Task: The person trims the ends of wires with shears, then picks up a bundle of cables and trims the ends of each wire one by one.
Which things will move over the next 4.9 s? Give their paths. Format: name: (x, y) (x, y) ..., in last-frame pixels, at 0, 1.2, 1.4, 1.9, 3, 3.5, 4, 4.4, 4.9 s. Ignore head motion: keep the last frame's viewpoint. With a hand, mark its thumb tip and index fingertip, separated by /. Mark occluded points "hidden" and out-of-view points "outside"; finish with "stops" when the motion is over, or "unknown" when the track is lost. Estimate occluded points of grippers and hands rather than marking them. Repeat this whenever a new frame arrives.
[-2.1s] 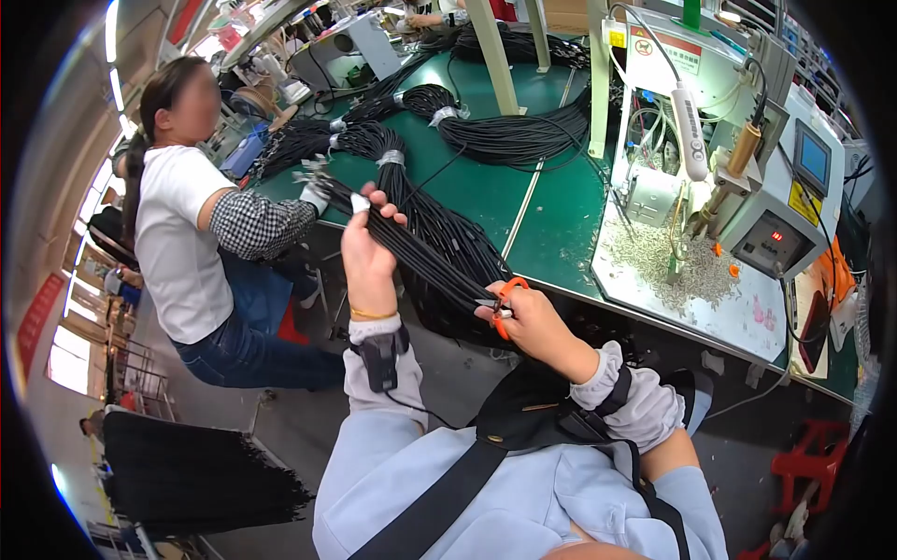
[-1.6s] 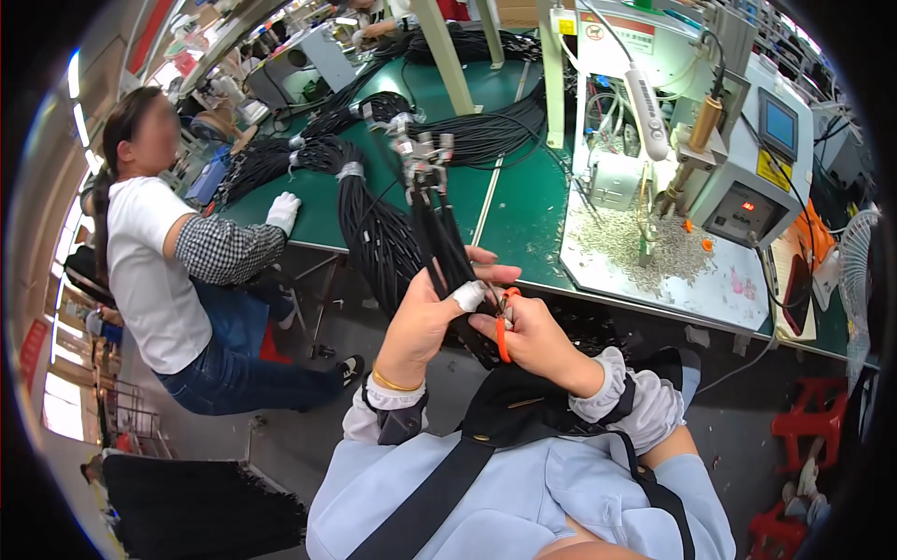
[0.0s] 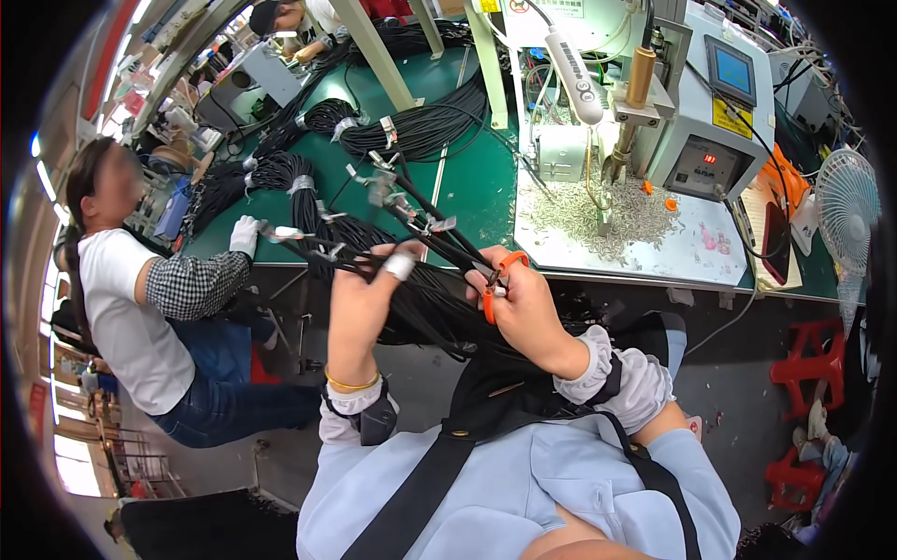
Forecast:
orange-handled shears: (498, 283) (520, 286) (552, 284) (544, 301) (624, 329) (603, 320) (627, 295) (614, 289) (612, 278)
bundle of black cables with metal connectors: (421, 287) (429, 261) (420, 263) (456, 260) (569, 303) (562, 299) (548, 263) (556, 266) (552, 256)
left hand: (410, 262)/(419, 251) (479, 257)/(484, 233) (454, 254)/(457, 234) (482, 254)/(498, 239) (590, 317)/(596, 305) (588, 307)/(592, 291) (573, 286)/(577, 278) (577, 291)/(582, 284) (567, 278)/(574, 266)
right hand: (478, 276)/(477, 265) (498, 274)/(498, 276) (519, 270)/(514, 277) (518, 285)/(509, 286) (591, 324)/(599, 256) (596, 300)/(591, 264) (604, 274)/(602, 269) (594, 280)/(599, 285) (591, 271)/(589, 286)

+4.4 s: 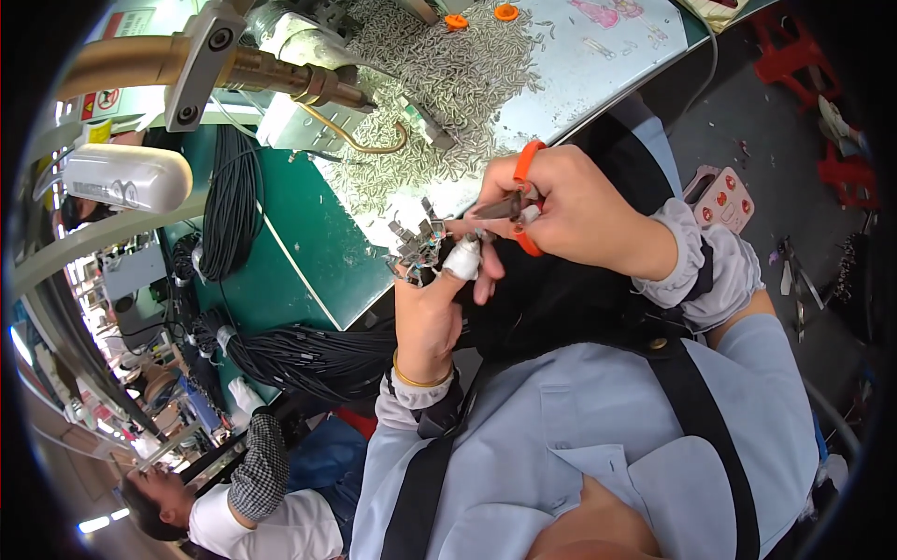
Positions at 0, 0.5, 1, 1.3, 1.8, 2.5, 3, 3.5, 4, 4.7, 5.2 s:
orange-handled shears: (519, 203) (503, 197) (515, 272) (513, 212) (509, 255) (468, 91) (430, 89) (444, 94) (496, 174) (492, 174) (522, 262)
bundle of black cables with metal connectors: (423, 252) (408, 249) (413, 259) (411, 287) (389, 281) (409, 219) (411, 218) (411, 227) (419, 252) (422, 267) (401, 254)
left hand: (473, 252)/(476, 231) (453, 242)/(446, 224) (463, 256)/(448, 236) (463, 261)/(440, 251) (450, 269)/(433, 246) (384, 146)/(384, 141) (387, 148)/(386, 137) (392, 157)/(397, 153) (465, 234)/(468, 213) (450, 237)/(440, 223) (442, 244)/(439, 231)
right hand: (482, 220)/(496, 215) (467, 221)/(484, 231) (493, 235)/(477, 228) (479, 243)/(486, 249) (491, 292)/(526, 256) (447, 115)/(455, 124) (430, 114)/(432, 122) (427, 124)/(440, 127) (456, 202)/(454, 200) (472, 218)/(489, 235) (484, 228)/(455, 213)

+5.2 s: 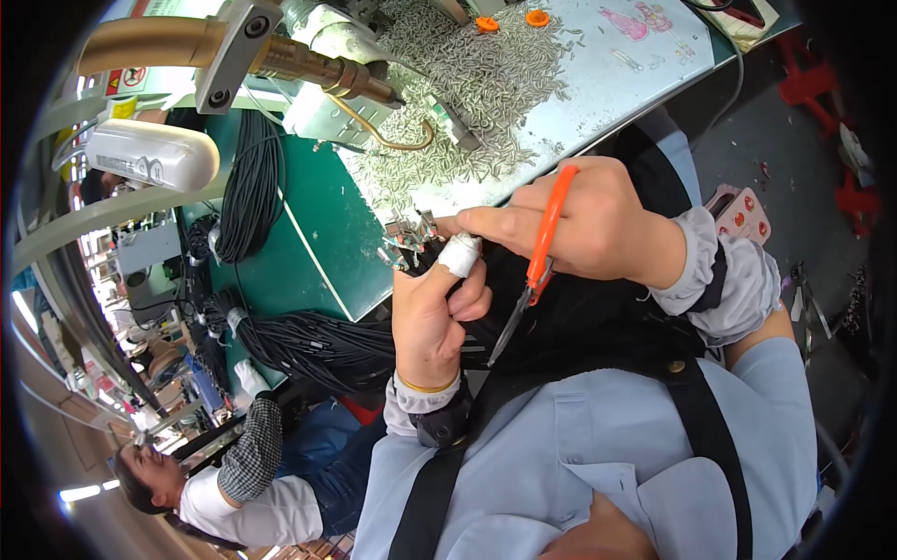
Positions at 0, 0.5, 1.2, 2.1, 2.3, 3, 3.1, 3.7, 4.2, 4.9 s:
orange-handled shears: (540, 266) (544, 262) (561, 219) (522, 249) (525, 245) (464, 92) (463, 89) (483, 98) (522, 161) (528, 254)
bundle of black cables with metal connectors: (421, 249) (444, 299) (413, 270) (405, 266) (407, 241) (431, 223) (430, 222) (435, 230) (434, 233) (420, 243)
left hand: (462, 242)/(460, 229) (477, 257)/(461, 238) (474, 257)/(455, 233) (455, 244)/(445, 231) (456, 230)/(447, 214) (408, 140)/(416, 138) (407, 140)/(415, 138) (421, 153)/(429, 141) (485, 226)/(472, 196) (472, 237)/(458, 218)
right hand: (505, 230)/(478, 213) (515, 237)/(507, 228) (508, 233)/(505, 229) (510, 266)/(535, 244) (507, 259)/(535, 250) (456, 112)/(462, 119) (456, 110)/(459, 115) (460, 121)/(474, 124) (487, 184)/(505, 178) (503, 222)/(498, 208)

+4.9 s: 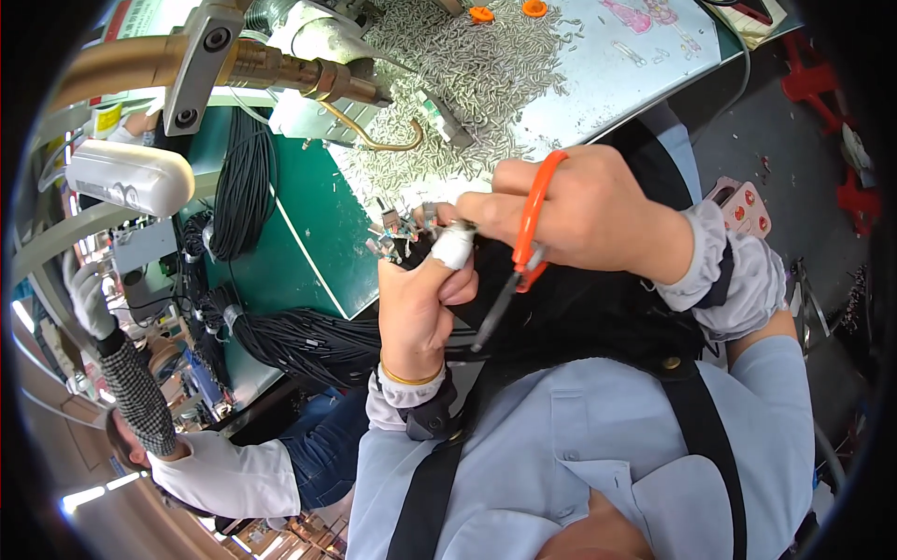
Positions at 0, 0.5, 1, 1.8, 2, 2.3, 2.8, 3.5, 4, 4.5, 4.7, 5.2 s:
orange-handled shears: (523, 255) (510, 254) (532, 193) (559, 190) (532, 236) (519, 239) (459, 80) (455, 84) (519, 163) (509, 166) (509, 245) (510, 240)
bundle of black cables with metal connectors: (411, 242) (425, 271) (404, 256) (401, 248) (395, 249) (396, 242) (431, 214) (423, 214) (393, 222) (412, 262) (404, 226) (416, 266)
left hand: (465, 236)/(450, 215) (472, 237)/(452, 219) (469, 239)/(451, 219) (467, 237)/(446, 217) (460, 238)/(439, 215) (454, 233)/(438, 207) (403, 136)/(405, 125) (402, 134)/(404, 131) (457, 206)/(450, 178) (451, 221)/(441, 208) (453, 225)/(445, 209) (467, 230)/(450, 211)
right hand: (497, 221)/(491, 207) (512, 224)/(493, 206) (494, 217)/(492, 213) (505, 221)/(524, 210) (512, 256)/(547, 235) (503, 262)/(535, 254) (446, 109)/(461, 116) (441, 105)/(459, 106) (486, 144)/(502, 130) (482, 209)/(498, 209) (483, 211)/(482, 200) (499, 213)/(493, 204)

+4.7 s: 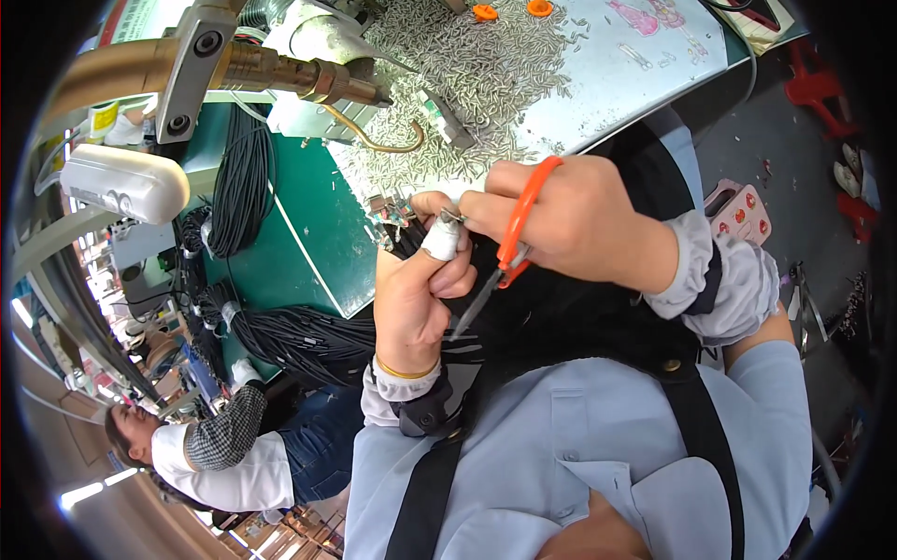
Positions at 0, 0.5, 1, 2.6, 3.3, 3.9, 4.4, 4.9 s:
orange-handled shears: (509, 252) (510, 246) (517, 238) (495, 124) (578, 224) (575, 227) (576, 238) hidden
bundle of black cables with metal connectors: (402, 231) (414, 272) (379, 261) (372, 189) (501, 248) (514, 261) (497, 270) hidden
left hand: (452, 231)/(444, 214) (466, 236)/(450, 216) (450, 245)/(434, 225) (422, 180)/(425, 162) (538, 253)/(545, 230) (534, 262)/(534, 235) (509, 261)/(516, 249) (500, 202)/(491, 190)
right hand: (483, 217)/(482, 206) (499, 219)/(493, 209) (494, 256)/(534, 246) (464, 142)/(480, 138) (534, 238)/(536, 227) (538, 226)/(567, 233) (526, 241)/(557, 268) (499, 238)/(502, 221)

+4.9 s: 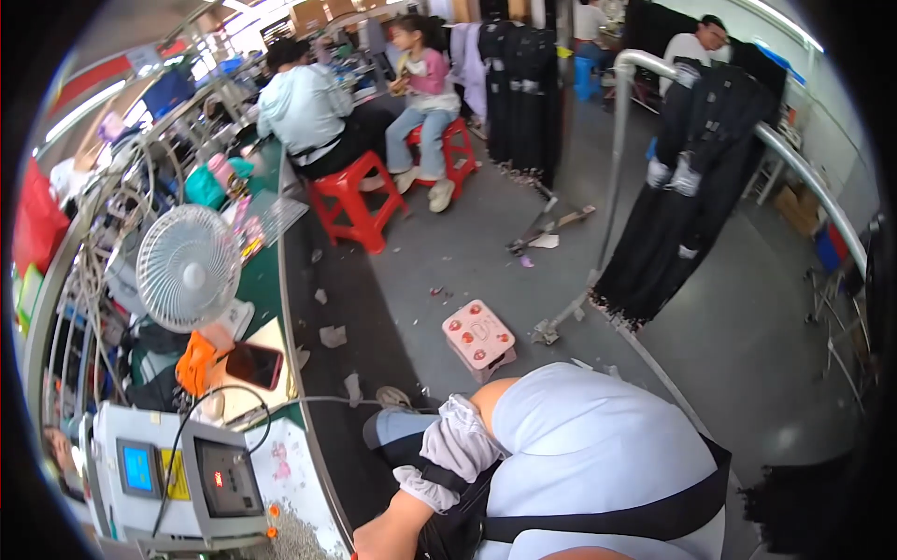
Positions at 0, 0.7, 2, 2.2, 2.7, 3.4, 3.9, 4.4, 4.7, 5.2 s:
orange-handled shears: hidden hidden outside (376, 552) outside outside (357, 557) outside stops
left hand: outside (375, 531)/(374, 529) outside outside outside outside outside outside outside outside
right hand: outside outside/(377, 559) outside outside outside outside outside outside outside outside

